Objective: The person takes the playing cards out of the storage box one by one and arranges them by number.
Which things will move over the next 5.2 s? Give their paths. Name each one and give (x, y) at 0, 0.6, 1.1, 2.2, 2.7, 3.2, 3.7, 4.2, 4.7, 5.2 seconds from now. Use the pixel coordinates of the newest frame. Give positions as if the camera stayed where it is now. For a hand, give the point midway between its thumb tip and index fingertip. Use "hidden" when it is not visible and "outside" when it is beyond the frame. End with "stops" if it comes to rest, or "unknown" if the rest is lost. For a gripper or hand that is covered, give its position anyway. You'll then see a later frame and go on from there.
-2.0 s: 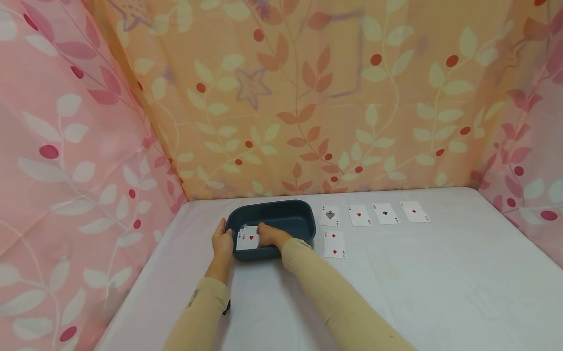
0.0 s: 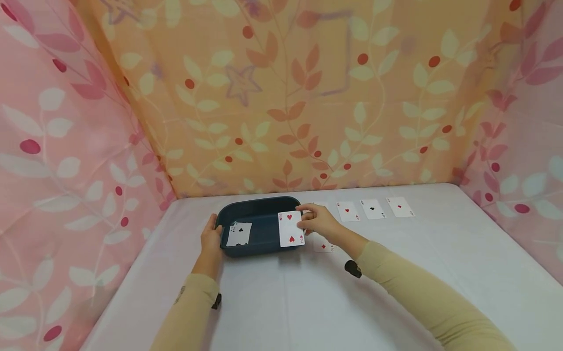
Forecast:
two of hearts playing card: (291, 228) (309, 232) (319, 231) (339, 233) (348, 234) (355, 234) stops
right hand: (295, 217) (313, 220) (324, 219) (345, 223) (355, 225) (362, 226) (366, 228) stops

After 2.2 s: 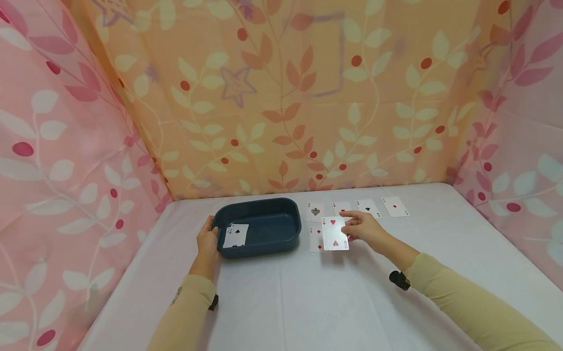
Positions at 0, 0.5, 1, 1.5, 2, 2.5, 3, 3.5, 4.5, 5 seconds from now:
two of hearts playing card: (335, 233) (344, 234) (350, 233) (355, 236) stops
right hand: (340, 223) (350, 225) (357, 226) (361, 228) (362, 229) (362, 228) (362, 229) (362, 224) (321, 217) (302, 218)

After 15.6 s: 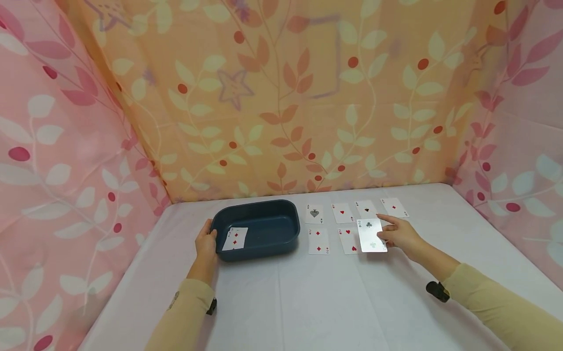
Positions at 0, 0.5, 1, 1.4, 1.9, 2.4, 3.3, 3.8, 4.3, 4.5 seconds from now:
two of clubs playing card: (371, 235) (377, 237) (381, 237) stops
right hand: (378, 227) (384, 229) (390, 230) (391, 231) (393, 230) (401, 229) (357, 217) (332, 218) (315, 218) unknown

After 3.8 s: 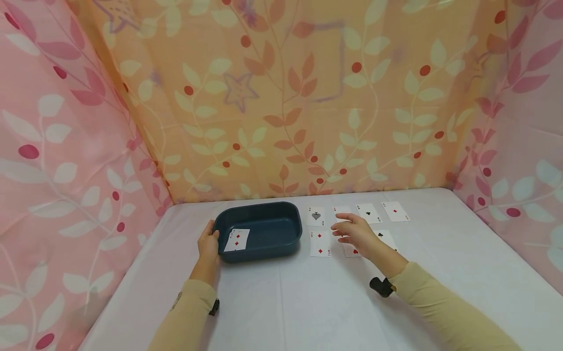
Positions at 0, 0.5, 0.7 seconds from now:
right hand: (335, 220) (317, 220) unknown

